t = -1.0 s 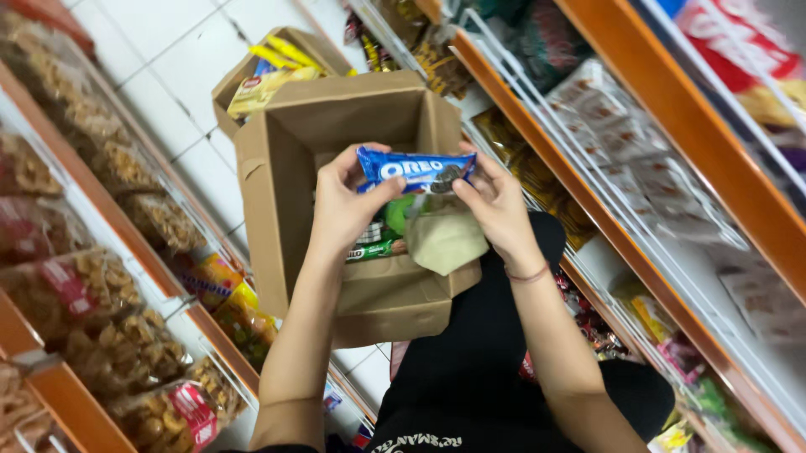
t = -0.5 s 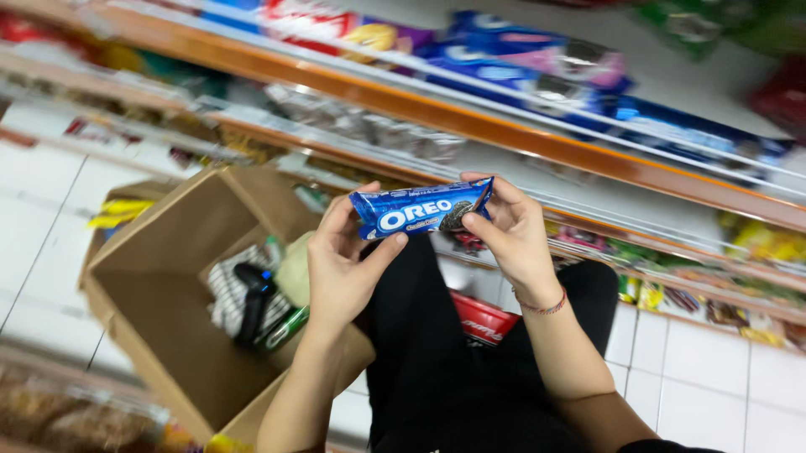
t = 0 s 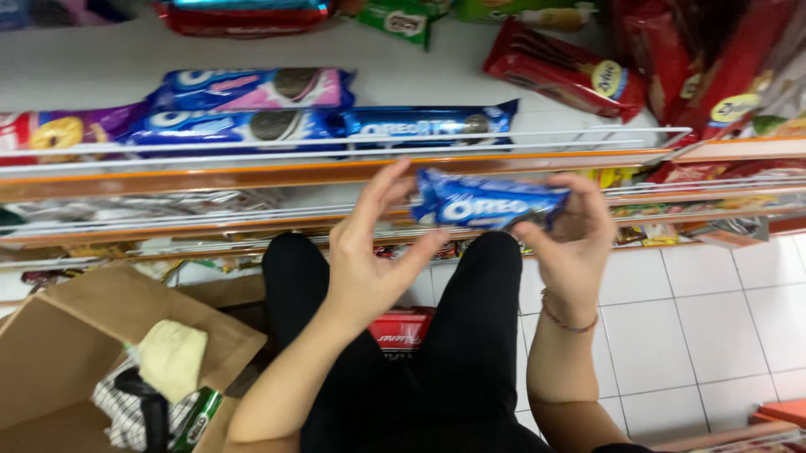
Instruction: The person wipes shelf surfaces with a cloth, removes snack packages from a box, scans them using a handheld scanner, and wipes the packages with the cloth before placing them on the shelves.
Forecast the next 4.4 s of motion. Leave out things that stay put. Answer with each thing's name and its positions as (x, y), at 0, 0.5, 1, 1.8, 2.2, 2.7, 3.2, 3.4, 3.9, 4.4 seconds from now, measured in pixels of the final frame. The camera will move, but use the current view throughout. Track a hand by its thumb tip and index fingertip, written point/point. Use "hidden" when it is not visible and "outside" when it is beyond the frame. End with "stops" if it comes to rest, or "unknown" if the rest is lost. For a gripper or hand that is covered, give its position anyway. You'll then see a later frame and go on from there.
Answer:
small blue Oreo pack: (489, 204) (648, 92) (598, 81) (588, 92) (587, 96) (568, 55) hidden hidden hidden hidden
green Milo biscuit pack: (198, 420) (198, 420) (198, 420) (198, 420) (198, 420) (198, 420) (198, 420) (207, 406) (225, 378) (224, 381)
left hand: (440, 234)/(401, 164) (512, 134)/(505, 97) (500, 115)/(494, 83) (493, 117)/(488, 86) (492, 120)/(489, 86) (433, 155)/(431, 120) (174, 335)/(157, 326) (135, 374)/(126, 377) (247, 356)/(246, 350) (244, 359)/(242, 345)
right hand: (511, 221)/(550, 174) (655, 106)/(738, 66) (629, 83)/(663, 66) (660, 83)/(645, 74) (655, 93)/(635, 76) (541, 122)/(542, 119) (213, 258)/(196, 258) (145, 308)/(129, 310) (133, 324)/(118, 328) (143, 324)/(131, 325)

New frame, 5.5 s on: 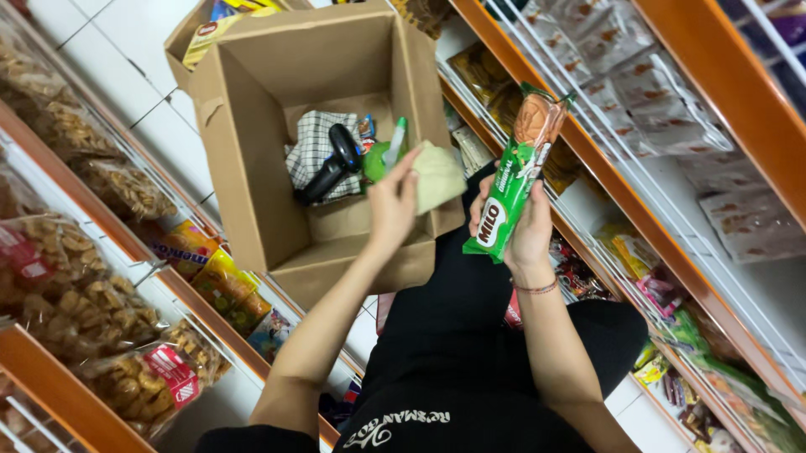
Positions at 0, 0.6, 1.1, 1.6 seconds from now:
green Milo biscuit pack: (518, 174) (581, 214) (675, 280) (712, 372)
pale yellow-green cloth: (435, 176) (564, 253) (663, 275) (759, 329)
left hand: (419, 171)/(415, 146) (588, 296)/(609, 223) (667, 328)/(729, 263) outside
right hand: (543, 177)/(497, 163) (566, 242)/(569, 200) (637, 291)/(643, 240) (690, 380)/(694, 333)

